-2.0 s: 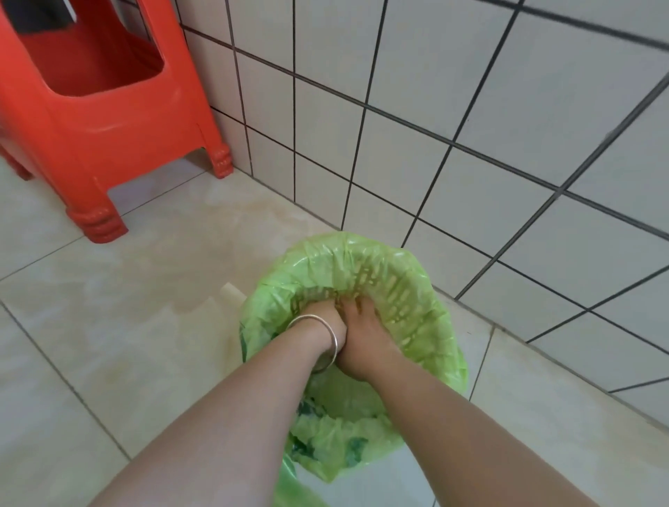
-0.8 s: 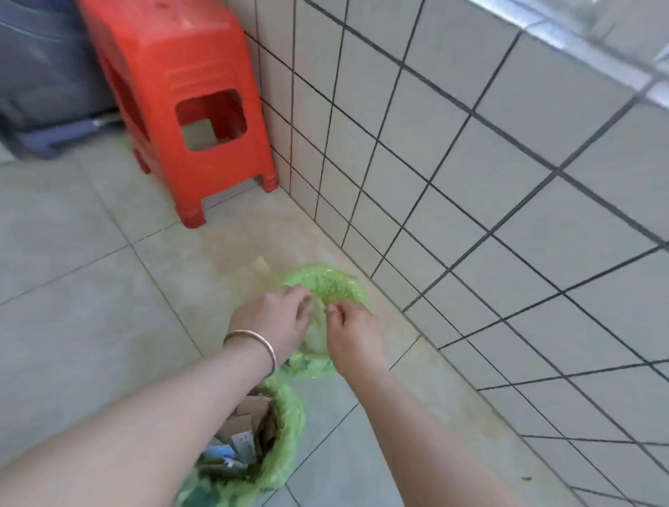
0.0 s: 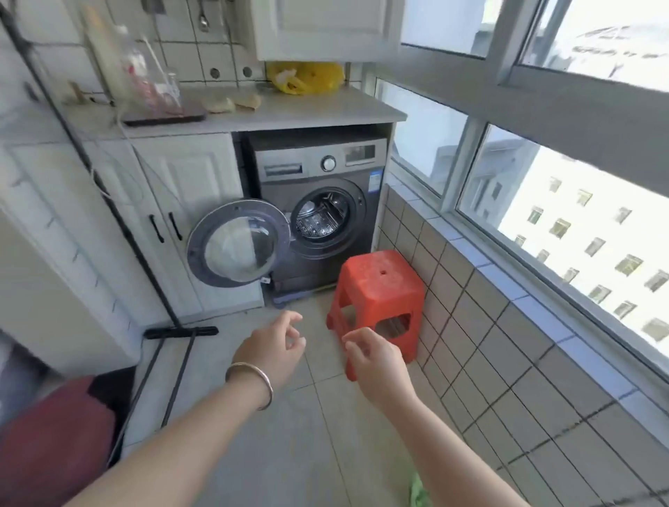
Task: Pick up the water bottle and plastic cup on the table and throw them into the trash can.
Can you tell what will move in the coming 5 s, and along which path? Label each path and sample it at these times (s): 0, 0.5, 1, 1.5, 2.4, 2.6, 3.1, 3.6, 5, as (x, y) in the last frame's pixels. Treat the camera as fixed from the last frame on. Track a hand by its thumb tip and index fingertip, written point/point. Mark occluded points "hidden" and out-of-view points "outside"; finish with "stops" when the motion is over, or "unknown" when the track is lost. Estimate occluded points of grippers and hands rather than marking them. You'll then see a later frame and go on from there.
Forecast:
clear water bottle with white cap: (138, 77) (138, 77) (138, 77) (138, 77) (141, 58) (159, 55) (262, 101) (360, 202) (473, 472)
clear plastic cup with straw: (164, 94) (164, 94) (164, 94) (164, 94) (174, 72) (187, 65) (275, 119) (354, 226) (464, 505)
left hand: (301, 336)/(302, 317) (171, 205)/(176, 191) (148, 138)/(150, 133) (135, 113)/(129, 105) (162, 79)/(150, 73) (174, 76)/(166, 66) (261, 130)/(268, 114) (340, 230)/(360, 219) (451, 483)/(470, 472)
right hand: (352, 342)/(342, 340) (210, 209)/(206, 212) (186, 136)/(182, 138) (158, 109)/(168, 97) (163, 83)/(176, 73) (174, 76)/(192, 61) (257, 126)/(289, 122) (331, 216)/(379, 239) (448, 490)/(468, 503)

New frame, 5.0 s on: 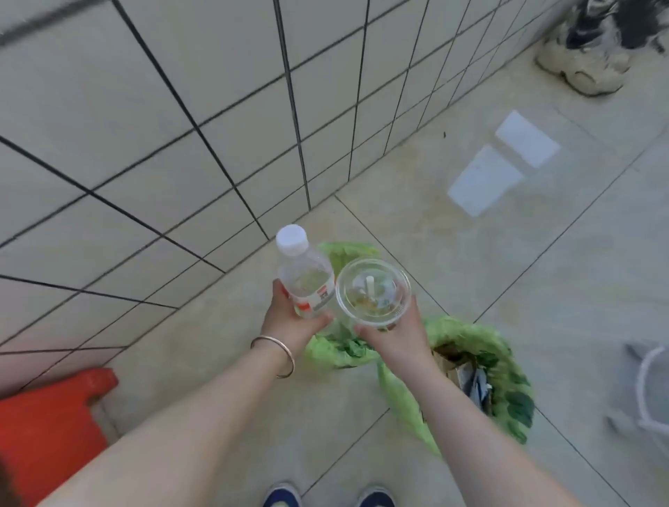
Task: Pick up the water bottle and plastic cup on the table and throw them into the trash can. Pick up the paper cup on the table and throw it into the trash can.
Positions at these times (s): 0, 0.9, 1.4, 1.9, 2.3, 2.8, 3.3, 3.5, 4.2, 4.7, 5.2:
clear water bottle with white cap: (306, 276) (340, 276) stops
clear plastic cup with straw: (373, 296) (352, 298) stops
left hand: (334, 313)/(303, 278) (240, 324)/(245, 298) unknown
right hand: (356, 325)/(372, 292) (294, 316)/(293, 318) unknown

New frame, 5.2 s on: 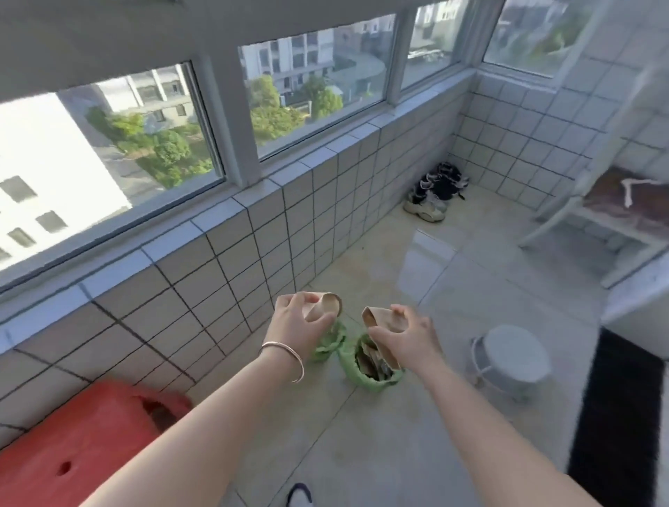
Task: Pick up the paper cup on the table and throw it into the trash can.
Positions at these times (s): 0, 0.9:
crushed brown paper cup: (323, 306) (379, 331)
crushed brown paper cup: (382, 327) (412, 357)
left hand: (331, 313)/(321, 298) (388, 326)/(377, 332)
right hand: (370, 325)/(388, 303) (410, 341)/(416, 357)

